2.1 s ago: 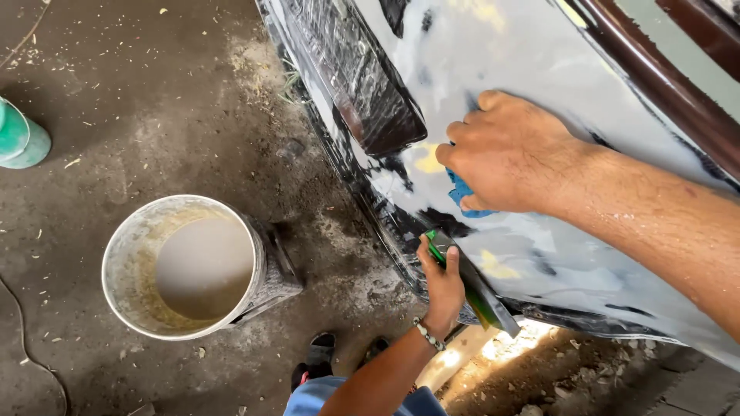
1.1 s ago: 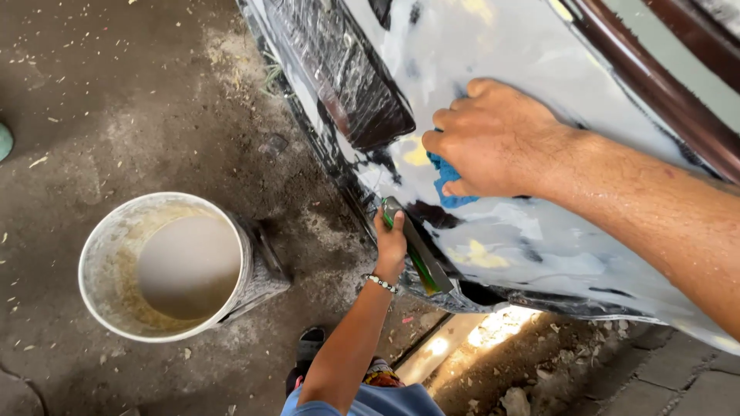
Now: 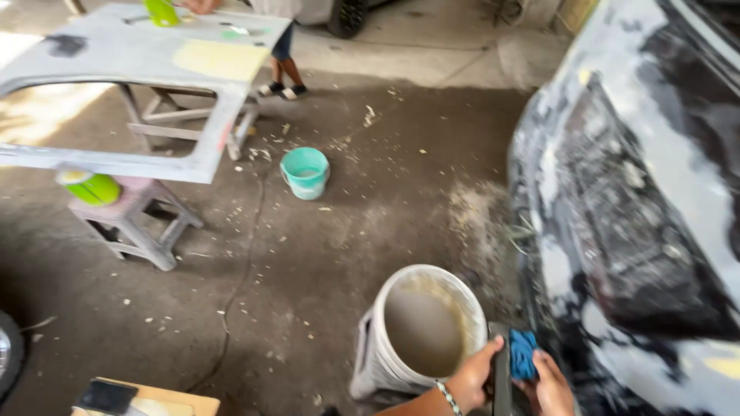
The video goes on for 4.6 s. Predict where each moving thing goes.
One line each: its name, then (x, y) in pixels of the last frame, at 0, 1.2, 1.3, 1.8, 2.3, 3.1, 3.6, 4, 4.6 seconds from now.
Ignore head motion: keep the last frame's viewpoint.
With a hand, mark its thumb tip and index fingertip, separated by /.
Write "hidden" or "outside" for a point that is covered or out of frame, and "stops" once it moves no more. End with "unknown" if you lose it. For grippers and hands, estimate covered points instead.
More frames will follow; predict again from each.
blue cloth: (523, 354) (442, 302) (433, 298) (440, 276) (447, 253) (440, 367) (448, 372) (455, 376) (455, 365)
long green sanding block with sandpaper: (501, 372) (415, 267) (406, 264) (415, 231) (435, 238) (397, 382) (400, 373) (416, 362) (443, 345)
left hand: (497, 334)/(509, 350) (441, 257)/(441, 269) (443, 255)/(439, 268) (447, 229)/(446, 238) (466, 259)/(461, 265) (432, 364)/(442, 366) (426, 374)/(432, 380) (452, 369)/(457, 374) (454, 358)/(460, 366)
right hand: (536, 349)/(527, 343) (444, 302)/(443, 297) (439, 298)/(438, 296) (426, 229)/(442, 236) (450, 236)/(461, 255) (406, 390)/(398, 396) (412, 385)/(399, 389) unknown

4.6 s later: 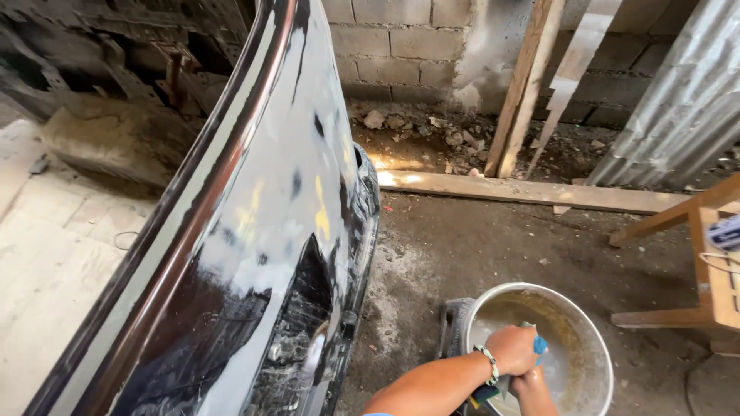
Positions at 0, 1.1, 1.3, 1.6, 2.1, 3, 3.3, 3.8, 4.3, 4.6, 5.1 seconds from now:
blue cloth: (539, 346) hidden hidden hidden (353, 142) (353, 141) (354, 138) (357, 140) (361, 140) hidden hidden
long green sanding block with sandpaper: (495, 381) (350, 240) (349, 238) (348, 235) (346, 230) (354, 237) (353, 226) (347, 256) (355, 227) (349, 244) (356, 227)
left hand: (540, 352)/(528, 344) (338, 145)/(342, 136) (345, 153)/(342, 131) (341, 153)/(341, 134) (339, 156)/(342, 151) (342, 161)/(347, 150) (344, 161)/(344, 151) (346, 161)/(346, 149) stops
right hand: (520, 338)/(511, 339) (354, 201)/(363, 197) (352, 209)/(353, 205) (351, 215)/(349, 212) (346, 208)/(359, 196) (353, 202)/(364, 194) (351, 200)/(363, 191) (349, 210)/(361, 195) (356, 192)/(362, 179) (348, 200)/(350, 189) (347, 184)/(352, 177)

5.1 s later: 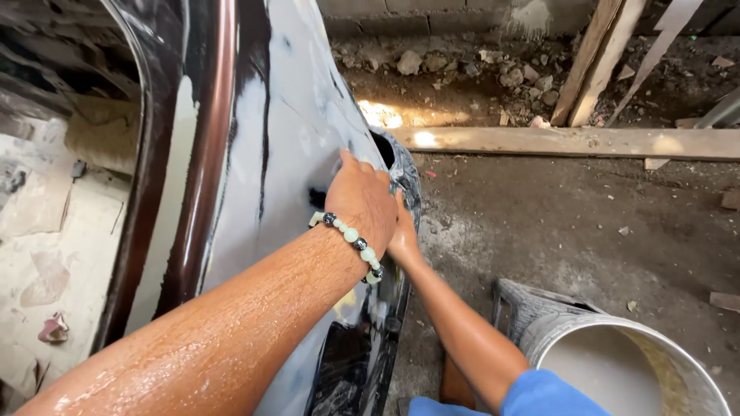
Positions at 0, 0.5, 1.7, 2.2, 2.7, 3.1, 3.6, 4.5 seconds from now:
blue cloth: hidden hidden (331, 204) (332, 201) (333, 203) (335, 205) (341, 199) (342, 189)
long green sanding block with sandpaper: (393, 268) (374, 312) (382, 279) (382, 275) (384, 275) (384, 284) (389, 276) (407, 280)
left hand: (374, 232)/(377, 196) (376, 231)/(384, 197) (364, 275)/(374, 217) (362, 272)/(376, 214) (362, 277)/(376, 215) (368, 279)/(381, 210) (371, 273)/(381, 212) (382, 252)/(381, 202)
right hand: (375, 214)/(381, 196) (367, 241)/(372, 221) (378, 216)/(383, 193) (381, 212)/(384, 194) (383, 204)/(385, 185) (381, 217)/(383, 197) (386, 209)/(389, 188) (385, 219)/(401, 195)

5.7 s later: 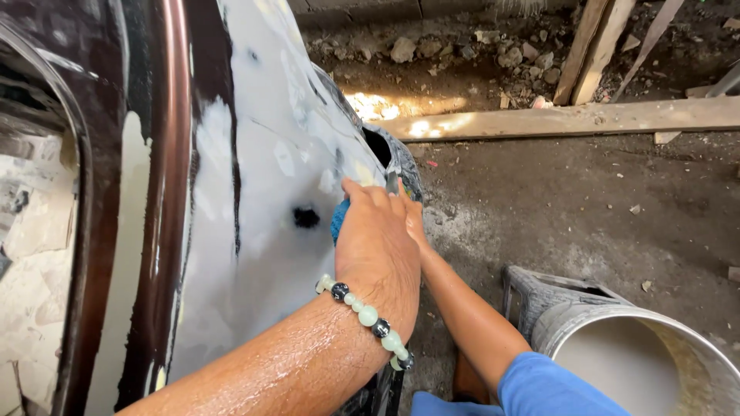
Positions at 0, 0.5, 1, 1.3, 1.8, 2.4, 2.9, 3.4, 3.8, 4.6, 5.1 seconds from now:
blue cloth: (340, 220) (346, 224) (346, 223) (349, 228) (343, 227) (343, 211) (340, 222) (349, 214) (346, 215) (411, 230) (350, 219)
long green sanding block with sandpaper: (394, 191) (396, 189) (398, 188) (403, 195) (411, 205) (412, 226) (413, 245) (414, 240) (414, 237) (413, 243) (416, 234)
left hand: (395, 265)/(402, 204) (398, 280)/(399, 225) (401, 279)/(410, 216) (401, 290)/(414, 218) (395, 274)/(408, 205) (397, 274)/(402, 217) (393, 277)/(397, 211) (393, 280)/(393, 220) (398, 264)/(402, 213) (393, 274)/(400, 222) (408, 279)/(414, 216)
right hand: (381, 210)/(387, 189) (379, 224)/(390, 201) (390, 204)/(387, 189) (380, 215)/(386, 191) (395, 206)/(402, 196) (375, 208)/(373, 199) (387, 213)/(403, 191) (382, 236)/(385, 219) (389, 218)/(399, 188) (399, 213)/(406, 190) (394, 221)/(410, 192)

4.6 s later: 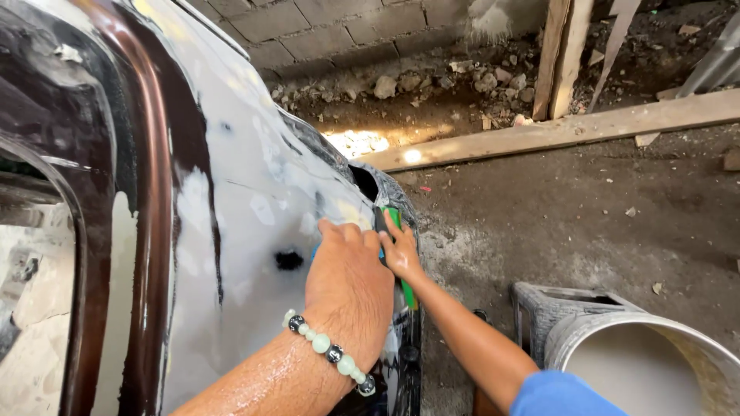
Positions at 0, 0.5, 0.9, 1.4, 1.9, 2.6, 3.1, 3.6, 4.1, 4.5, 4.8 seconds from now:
blue cloth: (380, 253) (319, 246) (329, 253) (397, 225) (385, 180) (397, 281) (403, 292) (403, 301) (403, 313) (402, 318) (394, 311)
long green sanding block with sandpaper: (400, 258) (402, 249) (406, 261) (403, 248) (399, 245) (398, 239) (400, 251) (403, 248) (395, 242) (393, 252) (394, 265)
left hand: (364, 298)/(371, 245) (379, 302)/(383, 239) (381, 298)/(381, 249) (370, 252)/(369, 232) (383, 206)/(378, 195) (399, 299)/(397, 279) (403, 309)/(403, 287) (403, 319)/(404, 299) (408, 336)/(407, 318) (409, 335)/(409, 318) (404, 331)/(402, 317)
right hand: (385, 229)/(390, 206) (379, 237)/(394, 207) (393, 230)/(400, 208) (395, 228)/(402, 201) (385, 222)/(392, 198) (384, 222)/(389, 197) (384, 224)/(388, 198) (388, 224)/(395, 200) (385, 222)/(389, 197) (381, 234)/(388, 210) (383, 248)/(390, 223)

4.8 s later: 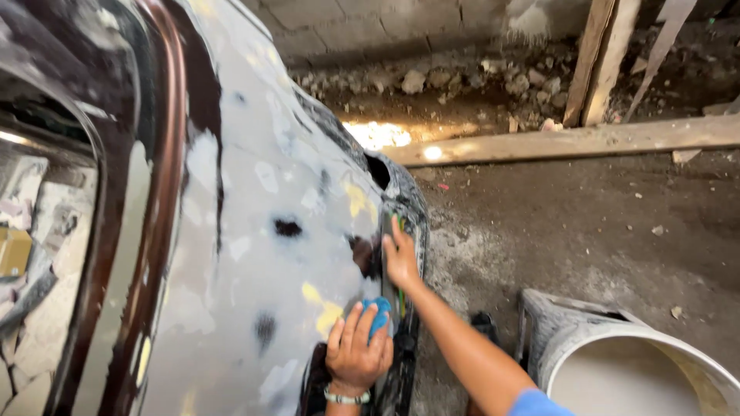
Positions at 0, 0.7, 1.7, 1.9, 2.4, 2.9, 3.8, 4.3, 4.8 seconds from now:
blue cloth: (377, 314) (377, 338) (391, 333) (394, 329) (393, 325) (377, 377) (376, 400) outside outside
long green sanding block with sandpaper: (394, 265) (394, 335) (396, 389) (400, 375) (393, 389) (383, 415) (390, 415) (392, 385) (381, 398)
left hand: (384, 335)/(384, 322) (382, 346)/(379, 339) (387, 350)/(384, 335) (385, 342)/(382, 329) (385, 340)/(381, 328) (378, 394)/(382, 377) (380, 414)/(382, 403) outside outside
right hand: (384, 247)/(394, 222) (384, 318)/(393, 290) (394, 361)/(407, 339) (398, 353)/(411, 332) (393, 362)/(407, 341) (380, 390)/(397, 365) (387, 393)/(395, 367) (389, 366)/(401, 343) (382, 379)/(393, 358)

